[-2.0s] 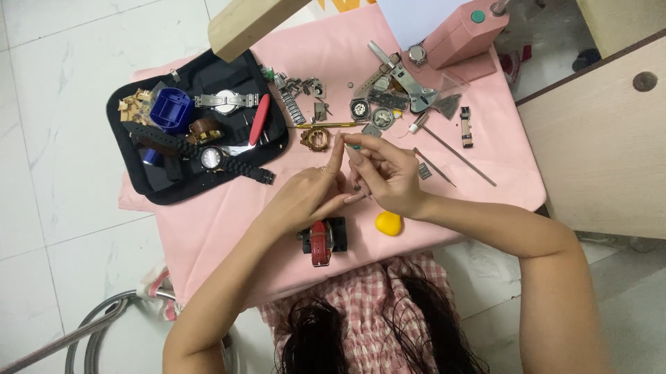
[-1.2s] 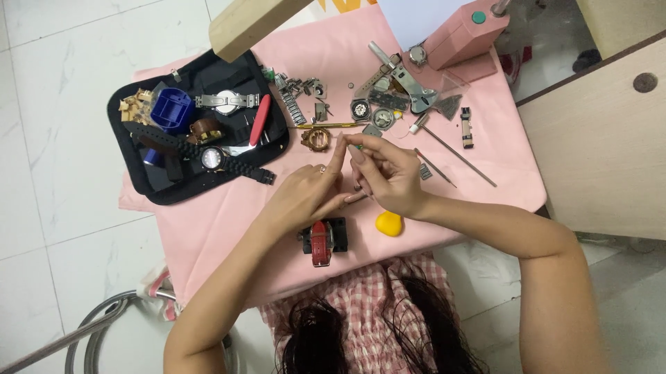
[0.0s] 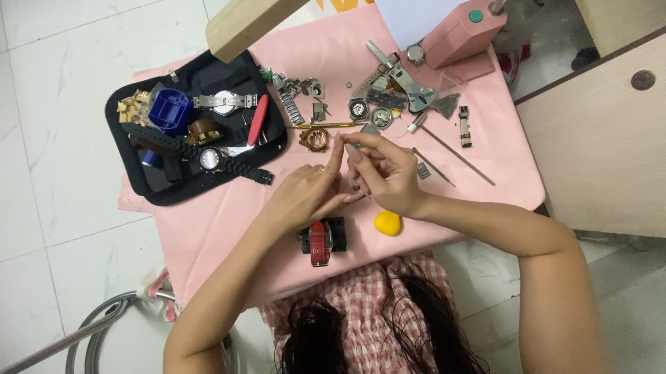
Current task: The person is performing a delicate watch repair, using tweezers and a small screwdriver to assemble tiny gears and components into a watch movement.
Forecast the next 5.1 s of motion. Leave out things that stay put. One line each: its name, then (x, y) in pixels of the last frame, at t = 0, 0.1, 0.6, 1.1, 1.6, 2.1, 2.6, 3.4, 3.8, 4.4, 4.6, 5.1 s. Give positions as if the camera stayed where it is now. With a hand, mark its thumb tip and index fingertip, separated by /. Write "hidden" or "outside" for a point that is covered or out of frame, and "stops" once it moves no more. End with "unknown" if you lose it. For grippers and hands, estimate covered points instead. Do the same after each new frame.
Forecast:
metal tweezers: (371, 158) (372, 158) (373, 148) (371, 153) (369, 153) (373, 148) stops
left hand: (349, 198)/(339, 137) (349, 198)/(339, 135) (347, 191)/(338, 135) (345, 185)/(341, 137) (346, 186)/(346, 140) (347, 189)/(339, 130) (346, 188)/(341, 136) (349, 188)/(342, 131) (346, 189)/(344, 137) (341, 185)/(342, 135) stops

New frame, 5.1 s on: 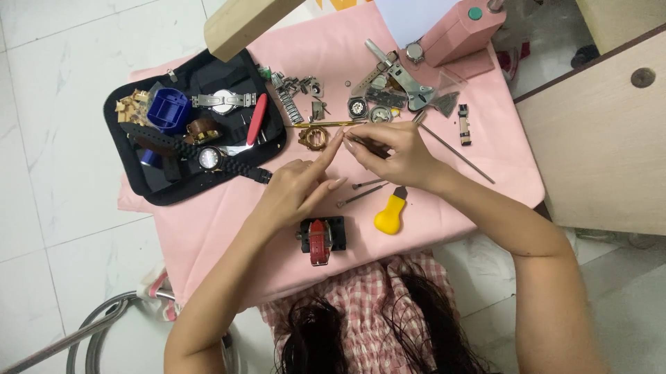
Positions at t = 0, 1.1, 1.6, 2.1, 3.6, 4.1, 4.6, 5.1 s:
metal tweezers: (369, 145) (368, 142) (369, 145) (364, 140) (358, 152) stops
left hand: (336, 182)/(339, 135) (315, 169)/(339, 135) (287, 151)/(336, 131) (302, 157)/(331, 147) (322, 165)/(343, 159) stops
right hand: (351, 139)/(344, 134) (353, 138)/(348, 138) (349, 139)/(346, 141) (375, 130)/(353, 118) (354, 135)/(344, 123) (353, 138)/(343, 127) (356, 135)/(347, 122) (354, 140)/(342, 126)

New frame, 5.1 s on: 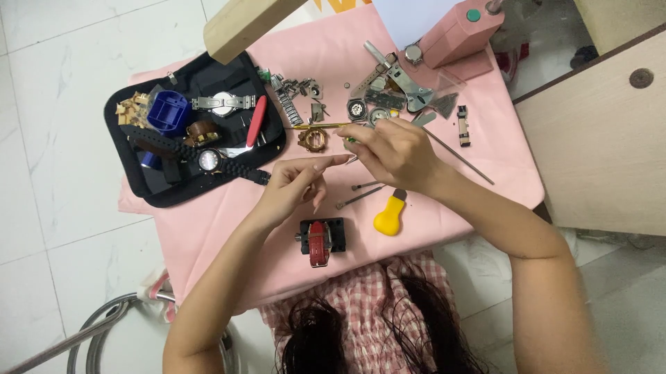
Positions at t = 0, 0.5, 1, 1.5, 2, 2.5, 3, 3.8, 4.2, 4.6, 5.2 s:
left hand: (321, 166)/(343, 158) (320, 166)/(341, 156) (317, 162)/(339, 153) (308, 159)/(333, 140) (314, 165)/(338, 146) (316, 165)/(337, 146) (315, 164)/(334, 146) (317, 163)/(338, 148) (316, 163)/(336, 149) (313, 161)/(336, 146) (318, 165)/(337, 149)
right hand: (353, 142)/(341, 128) (353, 138)/(342, 121) (356, 137)/(348, 113) (353, 151)/(336, 119) (358, 154)/(337, 117) (363, 149)/(332, 124) (363, 148)/(330, 125) (365, 147)/(337, 141) (363, 146)/(337, 142) (363, 145)/(338, 135) (361, 147)/(334, 137)

